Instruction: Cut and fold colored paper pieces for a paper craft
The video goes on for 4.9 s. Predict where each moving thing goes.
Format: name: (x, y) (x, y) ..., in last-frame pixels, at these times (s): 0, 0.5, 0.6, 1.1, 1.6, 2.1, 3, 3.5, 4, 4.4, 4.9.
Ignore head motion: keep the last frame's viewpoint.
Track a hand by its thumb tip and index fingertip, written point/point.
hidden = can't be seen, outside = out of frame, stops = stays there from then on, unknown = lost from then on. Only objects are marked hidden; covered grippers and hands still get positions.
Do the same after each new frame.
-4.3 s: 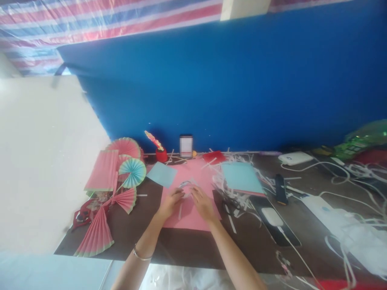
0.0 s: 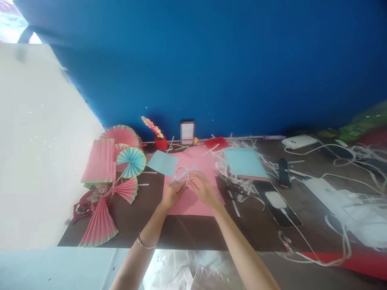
white tape roll: (181, 176) (181, 176) (181, 176) (186, 177) (225, 201) (254, 223) (211, 182) (205, 183) (202, 184) (201, 176) (201, 176)
narrow light blue paper strip: (203, 177) (203, 177) (203, 177) (203, 177) (203, 177) (208, 178) (206, 166) (198, 164) (195, 168) (186, 162) (185, 162)
left hand: (187, 187)/(188, 183) (184, 186)/(186, 182) (185, 187)/(186, 181) (188, 191)/(191, 179) (187, 170)/(188, 169) (197, 163)/(195, 164) (201, 165)/(199, 159) (196, 167)/(197, 161) (194, 166)/(193, 159) (183, 160)/(179, 154) (181, 157)/(175, 154)
right hand: (191, 181)/(188, 183) (190, 191)/(188, 185) (190, 188)/(191, 179) (193, 183)/(191, 178) (227, 196)/(226, 195) (258, 217)/(256, 218) (205, 167)/(202, 172) (198, 166)/(197, 173) (195, 169)/(193, 174) (198, 172)/(194, 166) (200, 174)/(190, 169)

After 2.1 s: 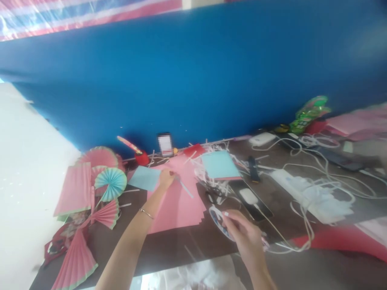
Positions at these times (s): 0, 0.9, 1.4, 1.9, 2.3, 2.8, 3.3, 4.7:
white tape roll: (222, 223) (179, 192) (173, 193) (173, 194) (171, 187) (172, 187) (173, 187) (176, 186)
narrow light blue paper strip: (184, 187) (164, 179) (153, 179) (152, 183) (144, 178) (144, 178) (148, 177) (147, 176)
left hand: (177, 173)/(175, 174) (170, 176)/(170, 171) (165, 180)/(166, 173) (163, 179)/(162, 172) (153, 174)/(150, 169) (150, 172)/(146, 169) (148, 171)/(151, 169) (149, 171)/(154, 172)
right hand: (224, 217)/(224, 218) (171, 178)/(172, 183) (165, 179)/(167, 184) (164, 182)/(165, 186) (168, 183)/(164, 178) (171, 185)/(162, 182) (172, 185)/(163, 180) (180, 186)/(166, 179)

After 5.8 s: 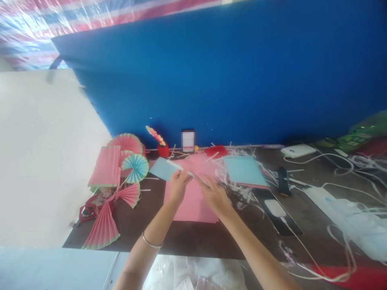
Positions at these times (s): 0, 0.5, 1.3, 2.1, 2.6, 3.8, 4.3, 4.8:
white tape roll: (203, 183) (204, 185) (208, 189) (207, 192) (213, 190) (234, 206) (232, 204) (231, 203)
narrow light blue paper strip: (180, 168) (180, 168) (181, 171) (185, 180) (149, 186) (152, 187) stops
left hand: (186, 167)/(188, 168) (183, 164)/(184, 165) (181, 174)/(167, 162) (196, 186)/(200, 187) (169, 178)/(172, 173) (220, 198)/(220, 193) (210, 186)/(214, 187) (216, 190)/(217, 194)
right hand: (207, 185)/(194, 175) (207, 186)/(196, 178) (203, 184)/(200, 183) (203, 186)/(198, 185) (227, 180)/(221, 178) (234, 182)/(212, 174) (232, 180)/(219, 179) (232, 179)/(222, 177)

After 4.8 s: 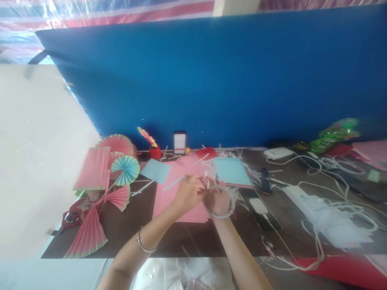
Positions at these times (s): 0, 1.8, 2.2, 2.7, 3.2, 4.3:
white tape roll: (219, 202) hidden (230, 199) (240, 207) hidden (189, 193)
narrow light blue paper strip: (173, 184) (173, 184) (173, 184) (173, 184) (176, 181) (163, 179)
left hand: (205, 190)/(206, 194) (242, 216)/(233, 207) (235, 206)/(231, 208) (222, 164)/(228, 155) (166, 169)/(168, 167) (165, 181)/(167, 181)

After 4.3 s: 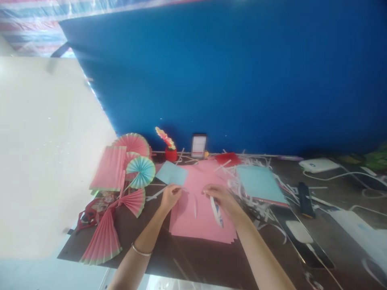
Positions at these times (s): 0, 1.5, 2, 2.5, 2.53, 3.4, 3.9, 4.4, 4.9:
white tape roll: (216, 212) (197, 210) (195, 207) (195, 207) (195, 207) (195, 207) (197, 206) (197, 207) (206, 206)
narrow light blue paper strip: (183, 189) (191, 192) (189, 190) (189, 190) (189, 190) (189, 189) (189, 189) (191, 192) (193, 193)
left hand: (182, 189)/(184, 189) (191, 188)/(191, 185) (191, 188)/(191, 186) (190, 188)/(191, 185) (190, 188)/(190, 185) (189, 187)/(189, 184) (186, 185)/(187, 184) (190, 186)/(193, 187) (186, 185)/(189, 184)
right hand: (205, 191)/(203, 193) (194, 193)/(191, 188) (194, 189)/(193, 185) (193, 189)/(192, 186) (193, 189)/(192, 186) (193, 191)/(193, 187) (197, 195)/(195, 195) (196, 195)/(194, 194) (202, 197)/(199, 196)

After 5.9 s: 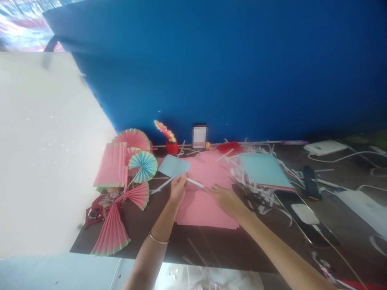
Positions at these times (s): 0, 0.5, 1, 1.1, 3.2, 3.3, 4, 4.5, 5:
white tape roll: (212, 192) (212, 192) (211, 190) (211, 190) (214, 190) (214, 191) (213, 194) (211, 196) (223, 188)
left hand: (186, 174)/(188, 174) (185, 174)/(187, 173) (187, 173)/(193, 174) (192, 176)/(195, 175) (188, 176)/(180, 170) (192, 180)/(181, 170) (204, 190)/(206, 189) (204, 193)/(207, 193) (186, 175)/(188, 178)
right hand: (216, 193)/(204, 188) (214, 194)/(204, 189) (214, 192)/(203, 185) (213, 192)/(202, 186) (210, 185)/(206, 186) (210, 186)/(207, 187) (210, 190)/(205, 189) (209, 191)/(206, 192) (232, 182)/(228, 178)

